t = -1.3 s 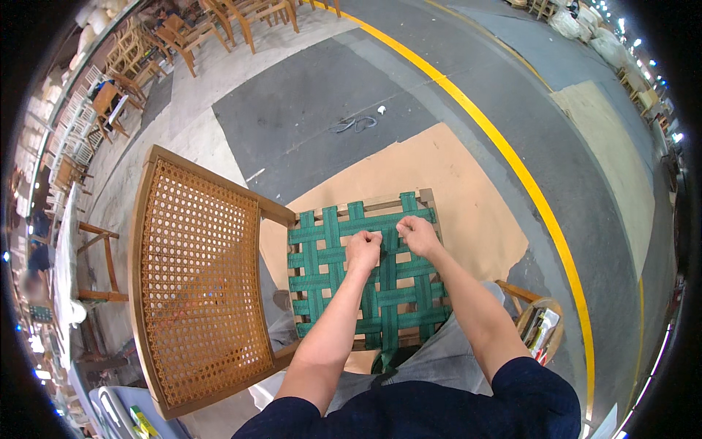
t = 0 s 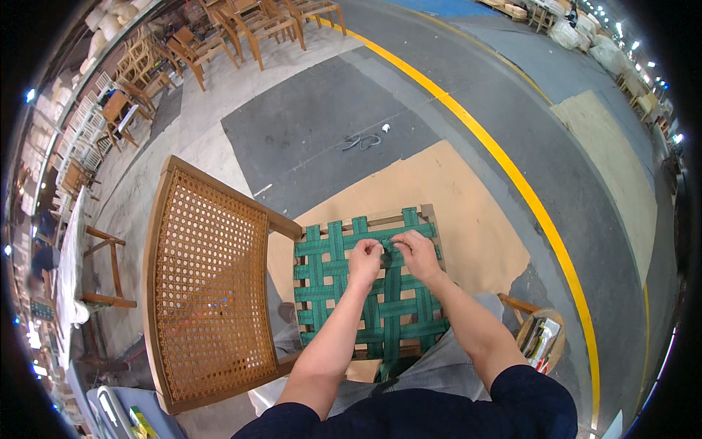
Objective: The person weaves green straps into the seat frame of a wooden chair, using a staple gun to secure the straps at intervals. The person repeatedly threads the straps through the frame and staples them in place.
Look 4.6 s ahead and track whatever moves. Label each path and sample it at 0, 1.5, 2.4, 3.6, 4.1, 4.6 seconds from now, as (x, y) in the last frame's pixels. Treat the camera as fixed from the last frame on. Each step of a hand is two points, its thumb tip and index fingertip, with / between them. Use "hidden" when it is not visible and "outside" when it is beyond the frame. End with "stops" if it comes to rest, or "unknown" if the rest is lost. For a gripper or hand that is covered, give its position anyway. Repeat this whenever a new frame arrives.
long green webbing strap: (392, 302) (398, 293) stops
gray pneumatic staple gun: (542, 340) (542, 340) (542, 340) (435, 232) (402, 224) (400, 227)
left hand: (379, 244)/(381, 249) (385, 240)/(381, 227) (391, 239)/(385, 219) (393, 236)/(386, 215) (395, 236)/(387, 215) (391, 237)/(386, 221)
right hand: (397, 244)/(395, 238) (390, 219)/(391, 218) (540, 285)/(543, 288) (428, 220)/(435, 220) (392, 213)/(397, 219) (389, 215)/(397, 220)

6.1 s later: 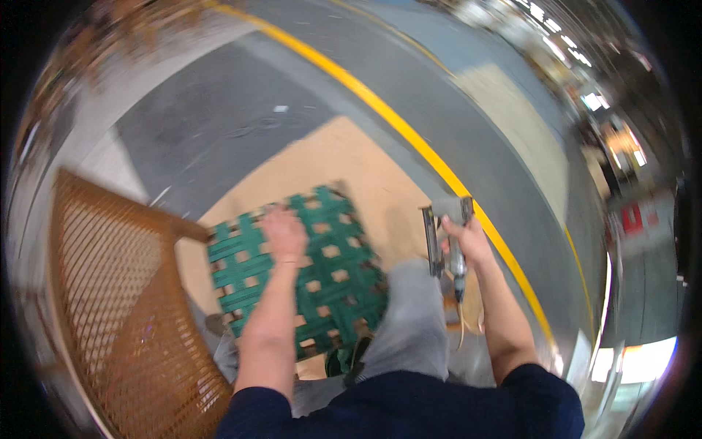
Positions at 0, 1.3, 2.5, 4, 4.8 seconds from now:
long green webbing strap: (316, 285) (325, 296) (330, 303) (338, 322) (324, 305)
gray pneumatic staple gun: (450, 233) (472, 282) (481, 310) stops
left hand: (294, 221)/(290, 214) (321, 318)/(326, 316) (361, 348)/(350, 352) (314, 307)/(324, 300) (307, 288)/(314, 285)
right hand: (443, 216)/(445, 221) (480, 271)/(487, 266) (324, 326)/(331, 321) (327, 322)/(333, 317) (485, 306)/(492, 304)

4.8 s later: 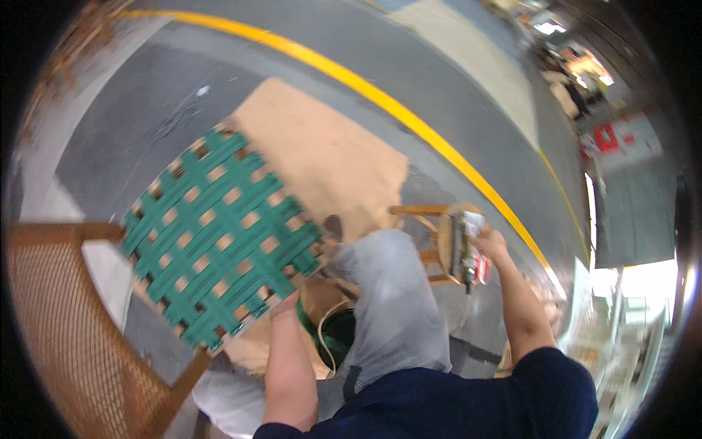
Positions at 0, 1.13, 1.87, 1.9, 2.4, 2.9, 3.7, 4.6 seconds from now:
long green webbing strap: (280, 283) (293, 256) (294, 255) (293, 254) (298, 262) (300, 298) (275, 274) (273, 274)
gray pneumatic staple gun: (467, 241) (318, 298) (316, 306) (314, 305) (338, 300) (339, 299) (318, 293) (311, 302)
left hand: (255, 269)/(262, 263) (269, 260)/(272, 263) (271, 261)/(274, 264) (271, 262)/(274, 265) (307, 275)/(315, 281) (298, 306)/(303, 312) (259, 261)/(268, 262) (261, 259)/(270, 259)
right hand: (472, 241)/(480, 237) (305, 294)/(313, 294) (301, 303)/(312, 303) (302, 304)/(313, 305) (320, 288)/(329, 286) (320, 289)/(324, 290) (300, 289)/(311, 288) (297, 294)/(306, 296)

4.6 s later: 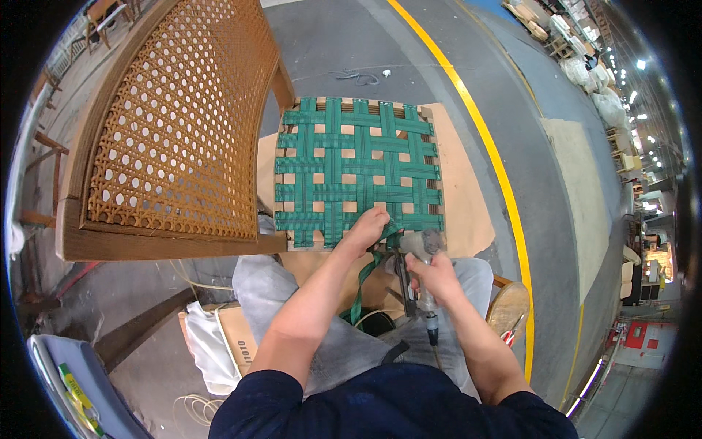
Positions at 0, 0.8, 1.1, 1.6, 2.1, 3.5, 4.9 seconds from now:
wooden chair with cane back and green webbed seat: (282, 167) (282, 167) (282, 167) (282, 167) (282, 167) (282, 167) (295, 175)
long green webbing strap: (388, 233) (381, 246) (379, 244) (379, 264) (380, 254) (379, 297) (406, 275)
gray pneumatic staple gun: (420, 266) (526, 317) (520, 312) stops
red-handled scissors: (510, 335) hidden hidden (506, 338) (522, 311) (518, 338) (515, 338)
left hand: (390, 215)/(394, 222) (380, 250)/(373, 241) (379, 251)/(370, 244) (384, 256)/(384, 256) (387, 229)/(392, 235) (380, 287)/(385, 283) (402, 260)/(406, 249)
right hand: (407, 255)/(409, 262) (526, 302)/(516, 304) (521, 297)/(510, 300) (502, 339)/(510, 329) (510, 310)/(524, 294) (514, 340)/(523, 338) (427, 268)/(438, 261)

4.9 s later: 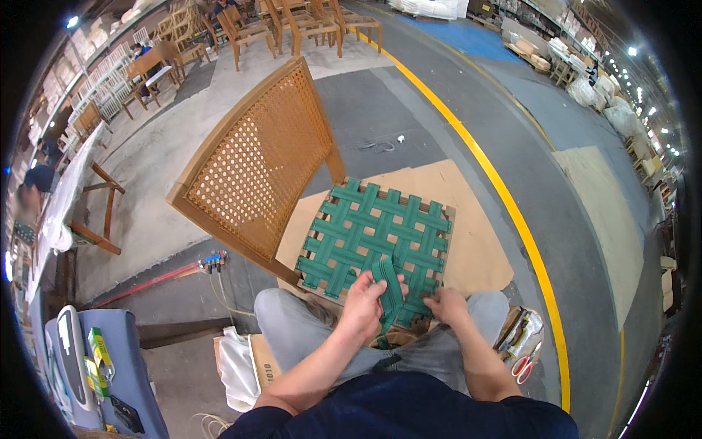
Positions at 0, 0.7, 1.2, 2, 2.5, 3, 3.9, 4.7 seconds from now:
long green webbing strap: (388, 291) (396, 267) (397, 271) (372, 255) (371, 260) (377, 210) (365, 222) (375, 257)
left hand: (384, 279)/(388, 271) (383, 238)/(383, 233) (376, 251)/(370, 251) (364, 239)/(363, 248) (370, 235)/(370, 243) (370, 192)/(369, 204) (357, 217)/(357, 220) (351, 253)/(369, 258)
right hand: (425, 299)/(438, 294) (417, 302)/(416, 307) (421, 294)/(427, 291) (387, 237)/(373, 245) (366, 259)/(361, 271) (396, 222)/(394, 208) (372, 213)/(373, 205) (370, 238)/(371, 238)

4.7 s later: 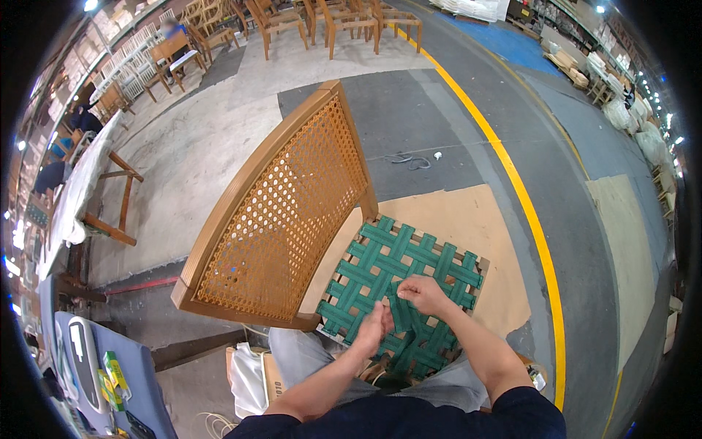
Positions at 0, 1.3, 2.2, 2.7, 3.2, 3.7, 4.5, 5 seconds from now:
long green webbing strap: (400, 309) (401, 275) (397, 271) (393, 265) (389, 268) (388, 268) (386, 267) (391, 263)
gray pneumatic staple gun: (534, 376) (534, 376) (543, 357) (406, 220) (394, 224) (390, 224) (392, 226) (445, 242)
left hand: (376, 301)/(394, 306) (378, 247)/(376, 231) (382, 241)/(378, 225) (385, 244)/(381, 229) (386, 243)/(383, 227) (383, 243)/(383, 236) (382, 242)/(382, 238) (381, 243)/(381, 246)
right hand: (398, 293)/(398, 291) (471, 257)/(472, 255) (540, 355)/(554, 342) (395, 216)/(401, 216) (383, 220)/(388, 223) (380, 223)/(384, 226) (382, 225)/(388, 227) (441, 235)/(444, 235)

